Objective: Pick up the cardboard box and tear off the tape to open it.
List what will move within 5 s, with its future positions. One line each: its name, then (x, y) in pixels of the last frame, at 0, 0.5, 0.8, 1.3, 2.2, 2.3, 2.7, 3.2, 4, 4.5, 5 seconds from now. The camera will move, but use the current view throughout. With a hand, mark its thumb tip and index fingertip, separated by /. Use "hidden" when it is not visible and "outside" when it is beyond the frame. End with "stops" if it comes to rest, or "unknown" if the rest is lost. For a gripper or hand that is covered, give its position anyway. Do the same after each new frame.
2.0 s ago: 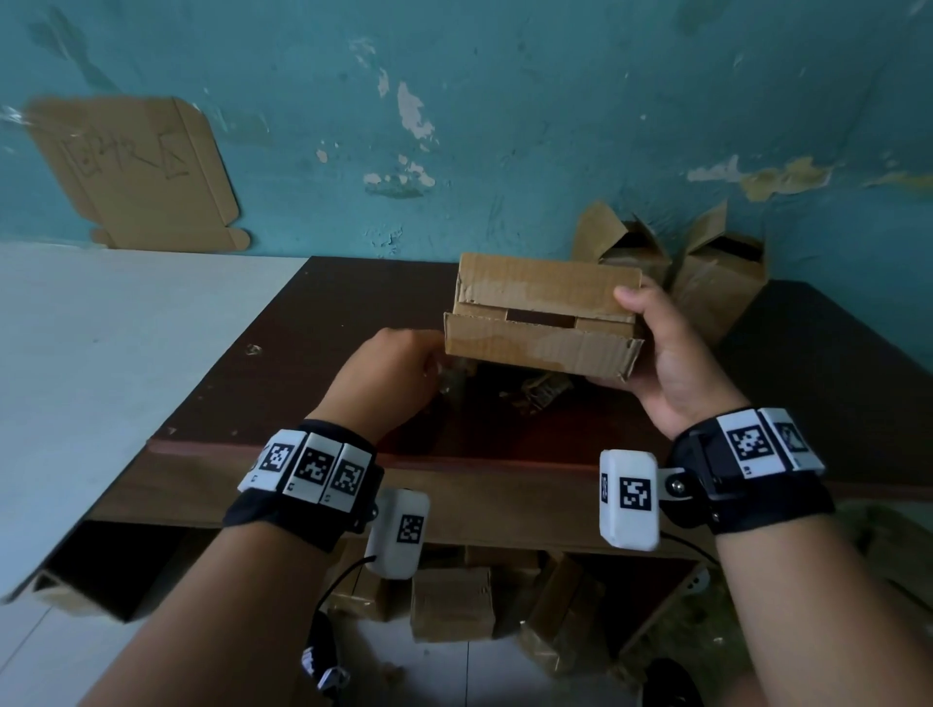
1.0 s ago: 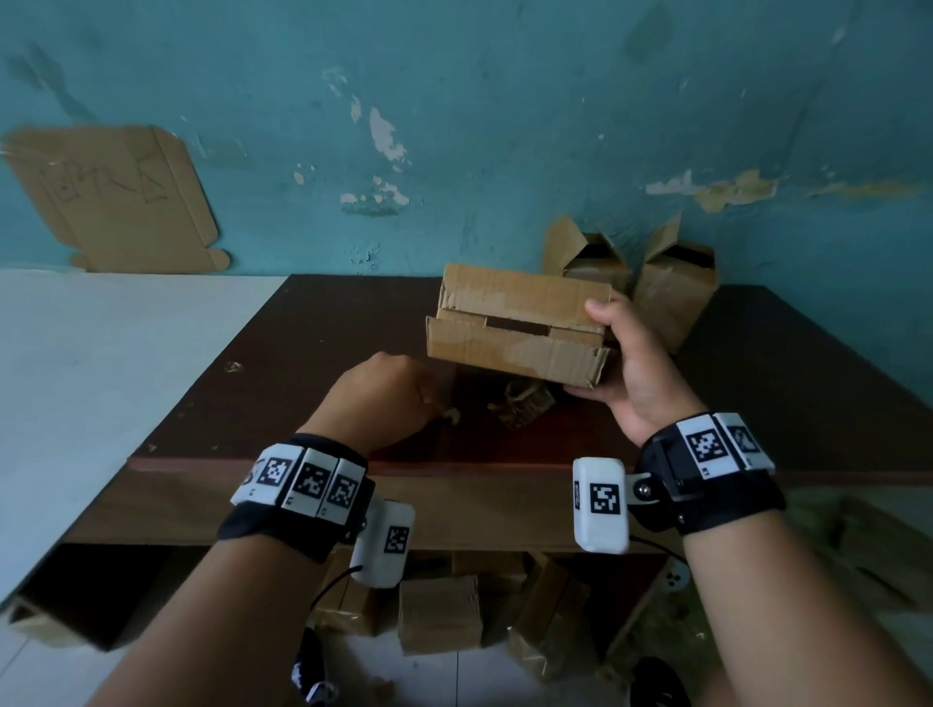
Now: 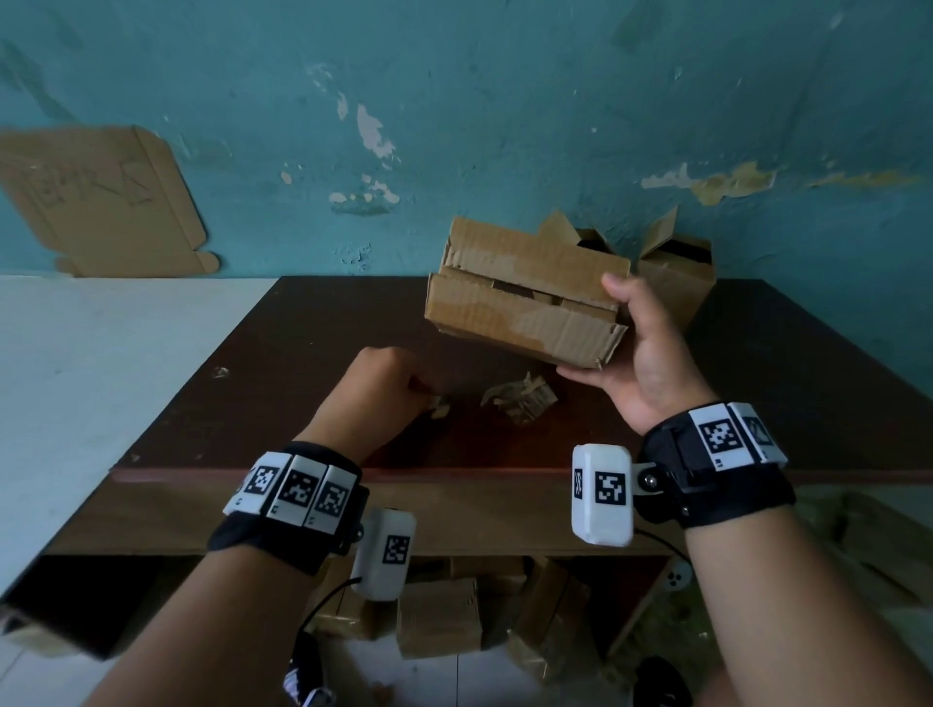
wide brown cardboard box: (528, 293) (519, 297) (518, 299) (519, 298) (520, 299) (519, 298) (518, 298) (491, 310) (472, 275) (480, 304) (472, 305)
small crumpled tape scrap: (439, 408) (432, 400) (447, 408) hidden hidden hidden (394, 404) (379, 406) stops
left hand: (427, 392)/(438, 392) (425, 385)/(432, 379) (438, 404)/(457, 401) (402, 395)/(413, 406) (393, 396)/(412, 383) (399, 396)/(411, 381) (398, 380)/(413, 358) (391, 286)/(419, 304) (453, 289)/(420, 279) (443, 307)/(422, 303) (440, 297)/(413, 317)
right hand: (601, 279)/(583, 280) (590, 282)/(576, 279) (588, 283)/(576, 280) (587, 284)/(577, 278) (592, 282)/(576, 275) (588, 280)/(578, 278) (589, 280)/(579, 276) (564, 283)/(547, 267) (487, 315)/(546, 230) (494, 319)/(550, 262) (481, 305)/(542, 255)

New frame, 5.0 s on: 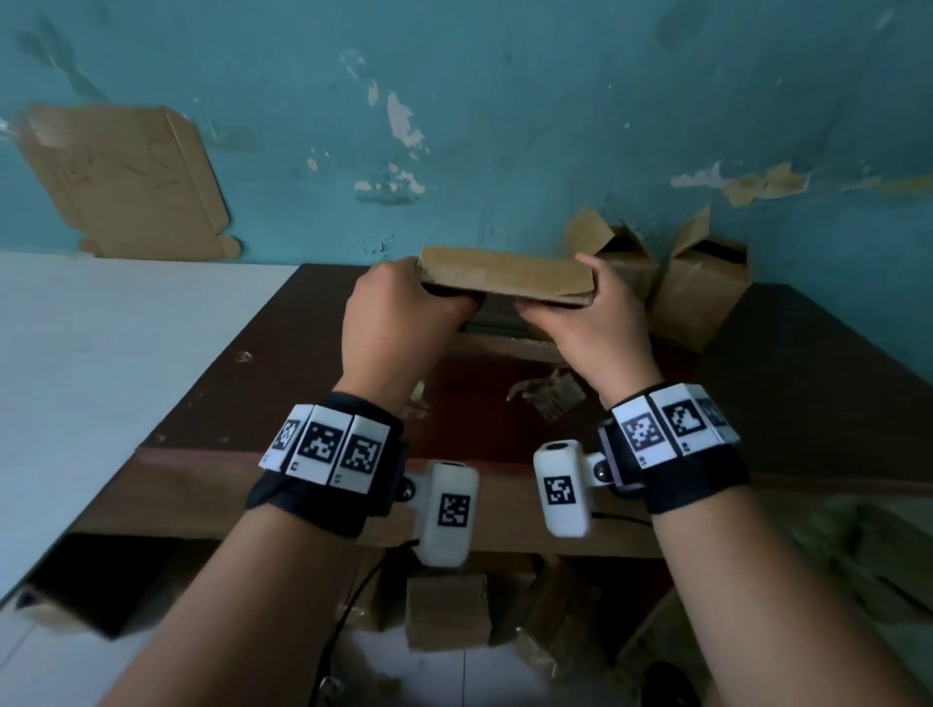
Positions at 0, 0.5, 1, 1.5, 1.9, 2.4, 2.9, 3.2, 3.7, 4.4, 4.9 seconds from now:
wide brown cardboard box: (506, 296) (503, 301) (519, 305) (515, 301) (497, 290) (509, 231) (547, 263) (537, 280) (493, 279) (497, 320) (501, 309)
left hand: (476, 287)/(446, 306) (468, 300)/(442, 293) (438, 298)/(439, 323) (433, 294)/(450, 319) (406, 291)/(424, 305) (412, 290)/(410, 235) (411, 271)/(445, 255) (454, 276)/(445, 275) (426, 290)/(399, 265) (422, 315)/(423, 335) (411, 307)/(420, 329)
right hand: (516, 296)/(578, 248) (528, 304)/(581, 255) (548, 306)/(590, 256) (553, 303)/(598, 244) (573, 315)/(578, 234) (611, 259)/(600, 234) (608, 235)/(608, 240) (569, 293)/(608, 225) (597, 301)/(586, 252) (564, 325)/(560, 315) (569, 319)/(570, 305)

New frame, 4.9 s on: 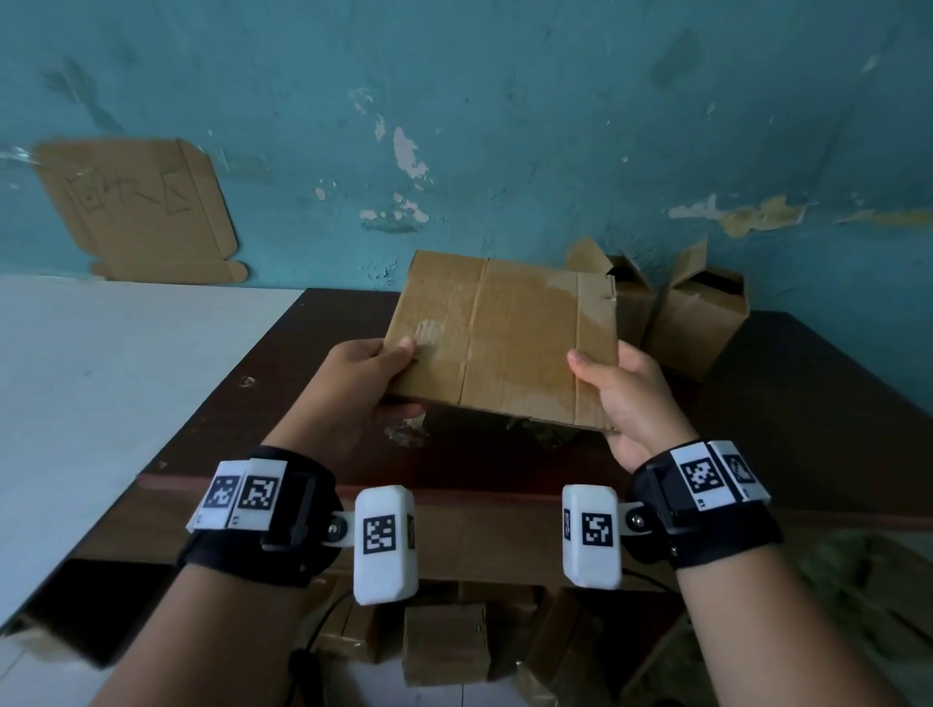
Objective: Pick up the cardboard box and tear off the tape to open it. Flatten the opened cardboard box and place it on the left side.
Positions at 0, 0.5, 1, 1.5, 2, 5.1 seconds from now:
wide brown cardboard box: (501, 340) (484, 335) (503, 373) (485, 370) (485, 343) (86, 287)
left hand: (413, 337)/(422, 358) (397, 335)/(394, 370) (409, 355)/(409, 380) (395, 339)/(405, 367) (399, 342)/(405, 371) (184, 294)/(195, 297)
right hand: (569, 351)/(569, 336) (559, 354)/(554, 351) (604, 336)/(573, 353) (580, 333)/(548, 352) (563, 354)/(552, 365) (239, 297)/(244, 302)

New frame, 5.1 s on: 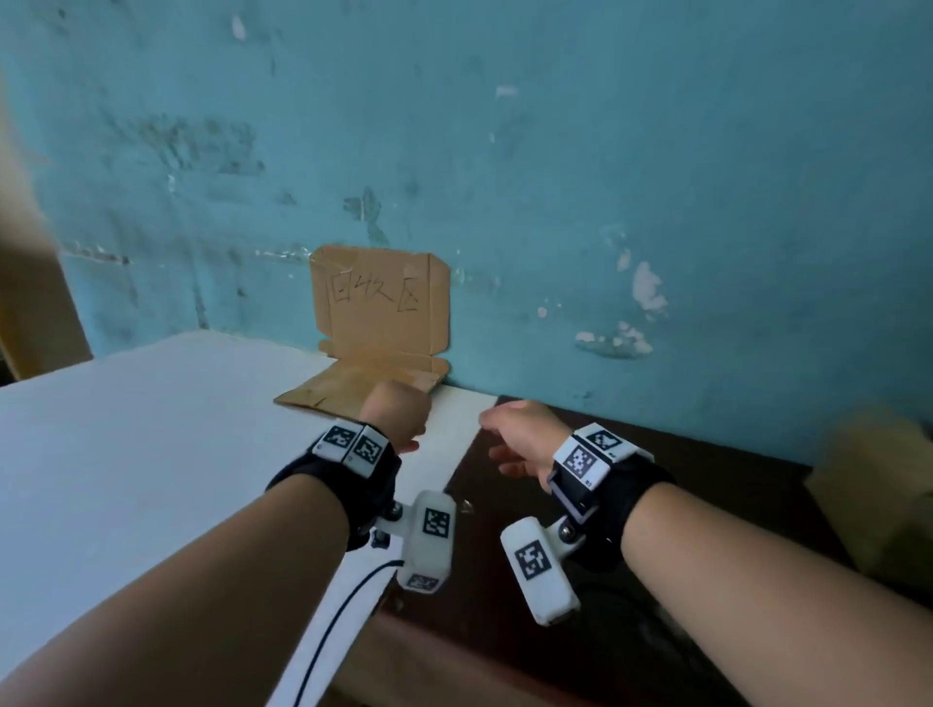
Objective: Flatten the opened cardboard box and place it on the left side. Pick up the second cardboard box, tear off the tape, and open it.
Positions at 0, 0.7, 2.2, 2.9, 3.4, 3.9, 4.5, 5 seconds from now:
wide brown cardboard box: (354, 388) (411, 407) stops
small brown taped cardboard box: (867, 496) (869, 486) (773, 467) (784, 432) (741, 429) (738, 441) (740, 460) (786, 480)
clear packing tape strip: hidden hidden hidden hidden hidden (829, 496) (839, 494) (897, 518)
left hand: (421, 401)/(426, 402) (849, 523)/(876, 542) (892, 482)/(825, 450) (897, 567)/(815, 433) (804, 518)/(790, 405) (738, 473)/(745, 433) (738, 463)/(730, 435) (811, 510)/(822, 483)
right hand: (481, 420)/(480, 422) outside outside/(869, 513) (899, 519)/(882, 499) outside/(893, 499) outside/(921, 466) outside/(929, 487) outside

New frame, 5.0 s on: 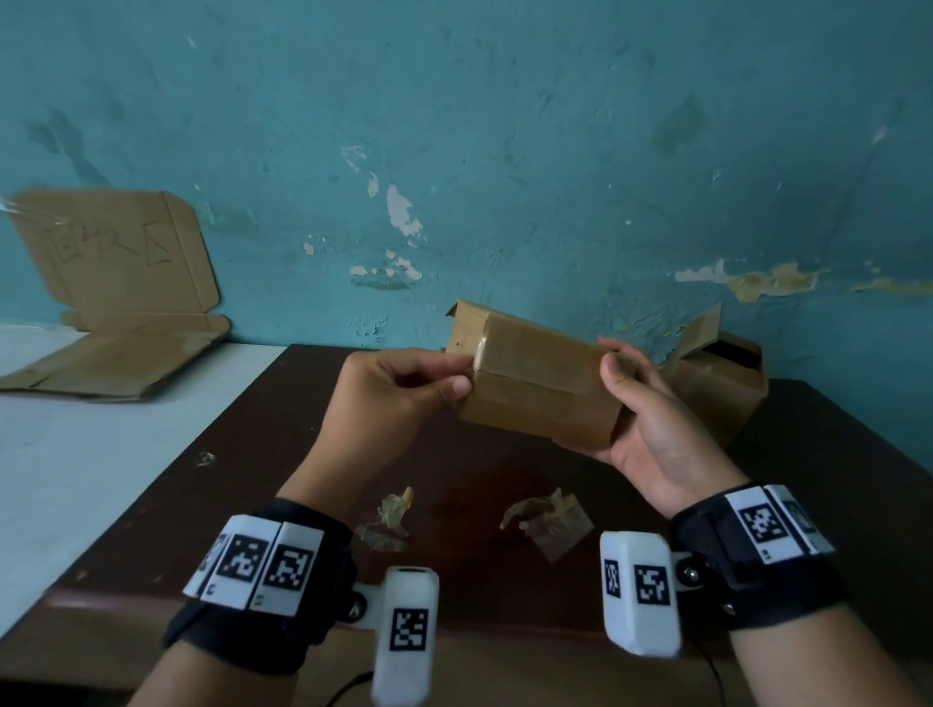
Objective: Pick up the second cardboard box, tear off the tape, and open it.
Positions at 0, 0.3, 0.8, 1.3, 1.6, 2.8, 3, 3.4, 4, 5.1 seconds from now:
small brown taped cardboard box: (534, 376) (534, 375) (534, 373) (533, 372) (534, 372) (534, 377) (530, 375) (531, 385) (526, 377) (514, 384)
clear packing tape strip: (532, 379) (534, 379) (530, 380) (527, 378) (525, 374) (482, 351) (476, 346) (477, 354) (497, 365) (502, 381)
left hand: (465, 385)/(467, 359) (463, 381)/(468, 367) (454, 375)/(466, 352) (457, 361)/(458, 374) (461, 356)/(468, 366) (470, 364)/(477, 355) (473, 363)/(474, 358) (474, 365)/(475, 366) (511, 395)/(510, 397) (521, 400)/(521, 409)
right hand: (601, 361)/(590, 345) (603, 363)/(589, 348) (598, 355)/(596, 340) (592, 358)/(595, 342) (590, 353)/(594, 340) (579, 364)/(595, 354) (576, 364)/(590, 355) (571, 370)/(589, 364) (561, 366)/(587, 361) (548, 380)/(578, 369)

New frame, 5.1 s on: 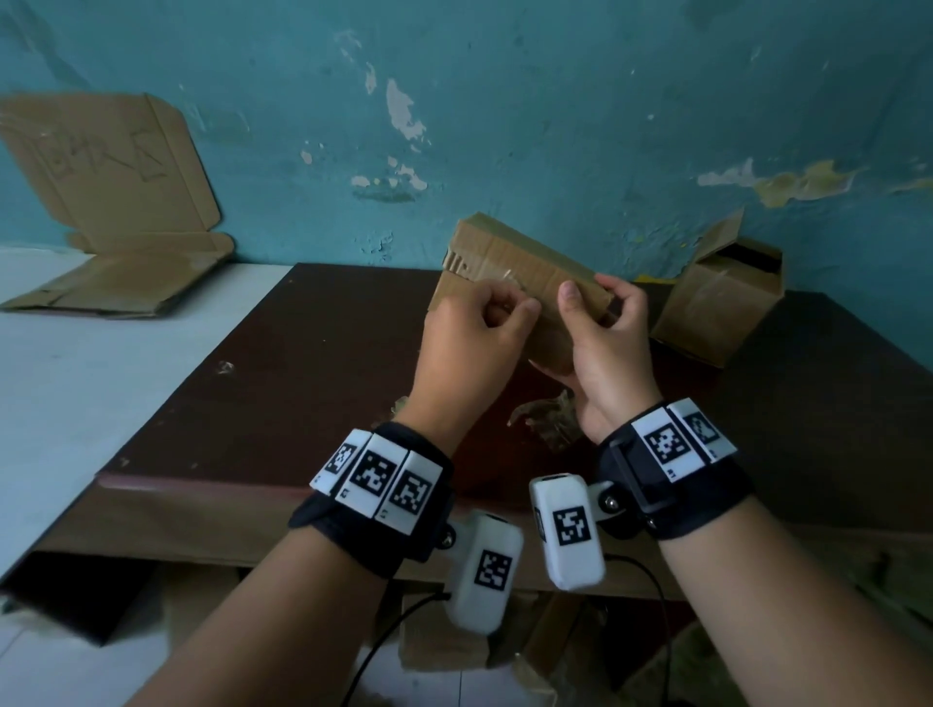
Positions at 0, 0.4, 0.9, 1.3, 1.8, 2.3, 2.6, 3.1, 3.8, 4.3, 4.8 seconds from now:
small brown taped cardboard box: (522, 284) (521, 289) (510, 284) (517, 277) (559, 271) (494, 310) (499, 310) (496, 309) (478, 314) (475, 313) (497, 322)
clear packing tape strip: (510, 281) (514, 288) (522, 302) (521, 300) (565, 299) (512, 326) (517, 326) (530, 325) (551, 328) (571, 329) (578, 331)
left hand: (529, 300)/(529, 309) (526, 310)/(534, 316) (555, 344)/(562, 350) (560, 334)/(564, 347) (458, 259)/(466, 232) (470, 245)/(450, 211) (498, 290)/(473, 253) (471, 282)/(463, 255) (448, 284)/(441, 259) (437, 279)/(435, 254) (459, 293)/(454, 265)
right hand: (557, 277)/(588, 270) (556, 286)/(588, 279) (552, 289)/(580, 283) (538, 304)/(583, 275) (584, 288)/(634, 253) (529, 309)/(565, 267) (534, 304)/(576, 283) (537, 307)/(556, 329) (559, 311)/(583, 321) (571, 320)/(564, 300) (599, 313)/(580, 312)

